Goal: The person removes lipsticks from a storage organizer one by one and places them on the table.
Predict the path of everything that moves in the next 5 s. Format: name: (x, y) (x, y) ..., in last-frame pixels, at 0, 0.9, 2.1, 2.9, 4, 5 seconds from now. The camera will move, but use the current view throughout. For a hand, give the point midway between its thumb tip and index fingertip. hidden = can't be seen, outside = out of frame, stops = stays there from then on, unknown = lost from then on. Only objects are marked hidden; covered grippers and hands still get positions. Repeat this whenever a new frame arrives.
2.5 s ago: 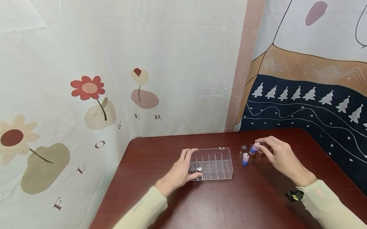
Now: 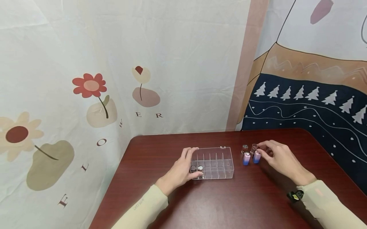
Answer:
right hand: (253, 150) (243, 150) (206, 163) (194, 170) stops

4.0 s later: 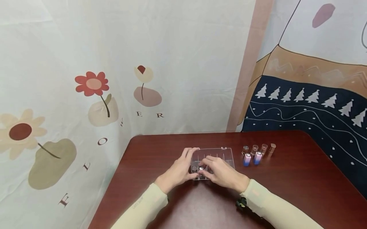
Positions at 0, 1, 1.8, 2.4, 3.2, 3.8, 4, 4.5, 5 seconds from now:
clear and silver lipstick: (201, 171) (202, 171) (203, 166) (209, 164) (219, 159) (226, 157) (229, 156) (238, 154) (247, 151)
right hand: (194, 170) (195, 168) (197, 162) (204, 159) (214, 156) (221, 153) (224, 152) (234, 150) (245, 147)

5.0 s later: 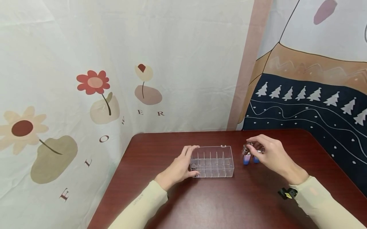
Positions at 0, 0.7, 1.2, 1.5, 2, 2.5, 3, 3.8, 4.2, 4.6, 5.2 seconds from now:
clear and silver lipstick: (246, 149) (261, 146) (267, 146) (267, 148) (268, 151) (267, 154) stops
right hand: (244, 145) (258, 143) (265, 142) (266, 143) (266, 147) (265, 150) stops

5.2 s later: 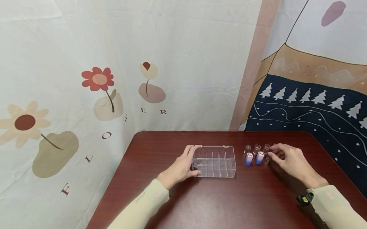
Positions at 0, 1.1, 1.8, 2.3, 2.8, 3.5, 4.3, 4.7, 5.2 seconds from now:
left hand: (196, 159) (196, 159) (196, 159) (196, 159) (195, 160) (199, 169) stops
right hand: (265, 153) (250, 154) (231, 157) (218, 159) (208, 160) (201, 173) (195, 178) stops

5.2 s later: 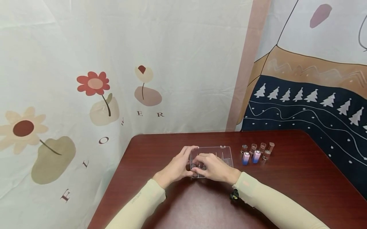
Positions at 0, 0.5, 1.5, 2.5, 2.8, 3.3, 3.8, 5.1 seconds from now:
black lipstick: (194, 168) (195, 168) (197, 165) (205, 160) (209, 158) (217, 156) (225, 153) (250, 144)
right hand: (187, 169) (189, 167) (192, 161) (200, 157) (205, 155) (212, 153) (223, 150) (248, 141)

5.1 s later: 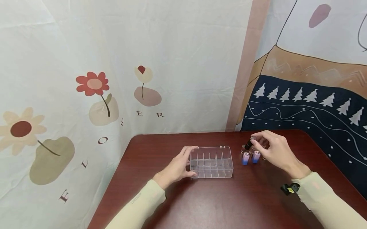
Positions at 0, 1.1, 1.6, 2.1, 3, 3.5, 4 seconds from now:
black lipstick: (249, 144) (269, 142) (274, 144) (276, 147) (275, 153) (274, 155) (273, 156)
right hand: (247, 141) (268, 139) (274, 140) (276, 143) (273, 149) (271, 152) (270, 152)

